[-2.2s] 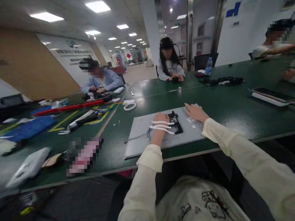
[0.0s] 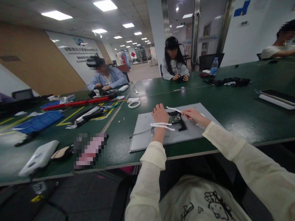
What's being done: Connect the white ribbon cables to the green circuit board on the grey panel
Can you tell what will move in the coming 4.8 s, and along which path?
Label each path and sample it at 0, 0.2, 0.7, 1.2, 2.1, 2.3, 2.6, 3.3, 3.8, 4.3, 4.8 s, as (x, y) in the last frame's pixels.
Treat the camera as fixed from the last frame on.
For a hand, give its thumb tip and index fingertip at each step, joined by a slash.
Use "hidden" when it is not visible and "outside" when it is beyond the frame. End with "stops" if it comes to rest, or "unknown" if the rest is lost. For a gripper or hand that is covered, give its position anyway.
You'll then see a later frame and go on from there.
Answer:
white ribbon strip: (174, 109) (175, 111) (177, 112) (177, 113) (178, 113) (178, 114) (178, 113) (179, 114) (178, 115) (176, 113) (176, 113)
left hand: (163, 111)/(162, 105) (166, 111)/(166, 105) (172, 114)/(174, 110) (174, 113)/(175, 113) (174, 114)/(174, 112) (174, 114)/(175, 113) (174, 113)/(175, 112) (179, 115)/(179, 112) (179, 114)/(176, 112) (172, 109)/(171, 106) (168, 110)/(169, 106)
right hand: (181, 112)/(183, 116) (182, 114)/(183, 117) (182, 114)/(183, 118) (183, 116)/(185, 121) (186, 115)/(188, 117) (183, 115)/(186, 118) (185, 116)/(187, 119) (184, 117)/(187, 120) (184, 116)/(187, 119) (178, 113)/(177, 119) (173, 121)/(175, 127)

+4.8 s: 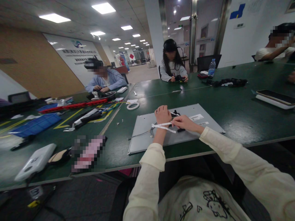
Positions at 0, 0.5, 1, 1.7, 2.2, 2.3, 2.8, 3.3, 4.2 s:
white ribbon strip: (163, 125) (176, 116) (181, 122) stops
white ribbon strip: (165, 128) (156, 130) (166, 140) (166, 139) (165, 140) (165, 140) (163, 140) (162, 139) (151, 128)
left hand: (167, 111)/(168, 107) (171, 109)/(175, 120) (176, 123)/(175, 127) (178, 125)/(175, 128) (173, 126)/(171, 127) (172, 127)/(171, 127) (170, 127)/(170, 128) (171, 127)/(170, 128) (152, 134)/(149, 127)
right hand: (171, 123)/(174, 128) (184, 113)/(189, 119) (185, 120)/(189, 123) (184, 122)/(190, 123) (190, 120)/(192, 122) (189, 119)/(191, 122) (170, 139)/(176, 149) (172, 141)/(173, 146) (154, 131)/(154, 132)

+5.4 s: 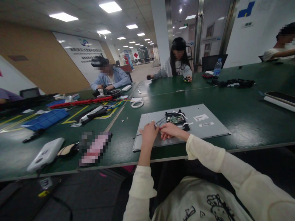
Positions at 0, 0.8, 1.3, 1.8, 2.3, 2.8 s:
grey flat panel: (180, 128) (180, 128) (180, 127) (195, 115) (224, 109) (242, 108)
green circuit board on black bracket with wires: (177, 119) (177, 119) (176, 119) (191, 108) (218, 102) (233, 101)
white ribbon strip: (179, 114) (179, 114) (179, 113) (194, 104) (222, 99) (239, 97)
white ribbon strip: (156, 125) (159, 129) (158, 127) (174, 107) (203, 97) (218, 95)
left hand: (158, 127)/(156, 123) (158, 128)/(158, 122) (153, 124)/(149, 117) (151, 125)/(150, 119) (153, 127)/(152, 121) (153, 127)/(152, 122)
right hand: (162, 133)/(159, 135) (176, 147)/(166, 137) (187, 142)/(178, 130) (188, 123)/(187, 116) (205, 110)/(209, 107) (216, 106)/(222, 106)

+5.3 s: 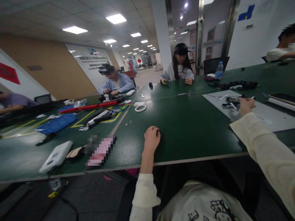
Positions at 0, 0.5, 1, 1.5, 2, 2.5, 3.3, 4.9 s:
green circuit board on black bracket with wires: hidden hidden hidden (208, 94) (175, 121) (175, 125) (177, 125) (180, 122)
white ribbon strip: hidden hidden hidden hidden (176, 112) (176, 115) (179, 116) (182, 118)
white ribbon strip: hidden hidden hidden (210, 102) (186, 125) (185, 128) (187, 129) (185, 130)
white ribbon strip: (223, 97) (210, 95) (199, 94) (190, 92) (162, 132) (163, 133) (165, 133) (158, 121)
left hand: (158, 132)/(160, 131) (159, 133)/(161, 130) (160, 133)/(162, 130) (159, 132)/(161, 129) (154, 126)/(152, 121) (155, 128)/(155, 132) (163, 132)/(159, 136) unknown

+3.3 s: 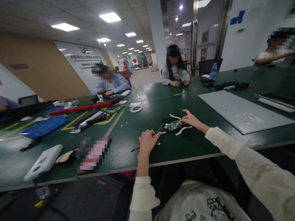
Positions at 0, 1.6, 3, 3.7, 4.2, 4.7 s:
white ribbon strip: (176, 117) (178, 118) (178, 119) (172, 111) (160, 120) (159, 118)
white ribbon strip: (161, 133) (154, 122) (164, 128) (164, 127) (164, 128) (160, 126)
right hand: (180, 121)/(182, 111) (158, 124)/(157, 115) (183, 118)/(184, 121) (174, 110)/(176, 113) (163, 119)/(169, 124) (176, 111)/(179, 116)

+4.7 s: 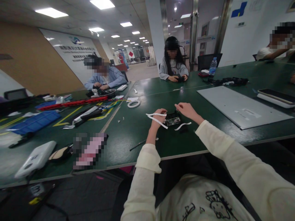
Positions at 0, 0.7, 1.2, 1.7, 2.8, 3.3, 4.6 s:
green circuit board on black bracket with wires: (173, 121) (171, 120) (174, 120) (172, 118) (170, 116) (170, 116) (167, 112)
white ribbon strip: (183, 125) (185, 125) (187, 124) (185, 124) (180, 118) (182, 119) (187, 112)
white ribbon strip: (158, 122) (155, 121) (156, 121) hidden (153, 119) (153, 120) (150, 118)
left hand: (165, 114)/(167, 112) (161, 117)/(161, 114) (165, 116)/(164, 113) unknown
right hand: (175, 106)/(178, 112) (175, 112)/(175, 107) (177, 112)/(176, 110) (177, 109)/(176, 106) (181, 119)/(181, 121) (181, 120)/(182, 120) (208, 105)/(211, 102)

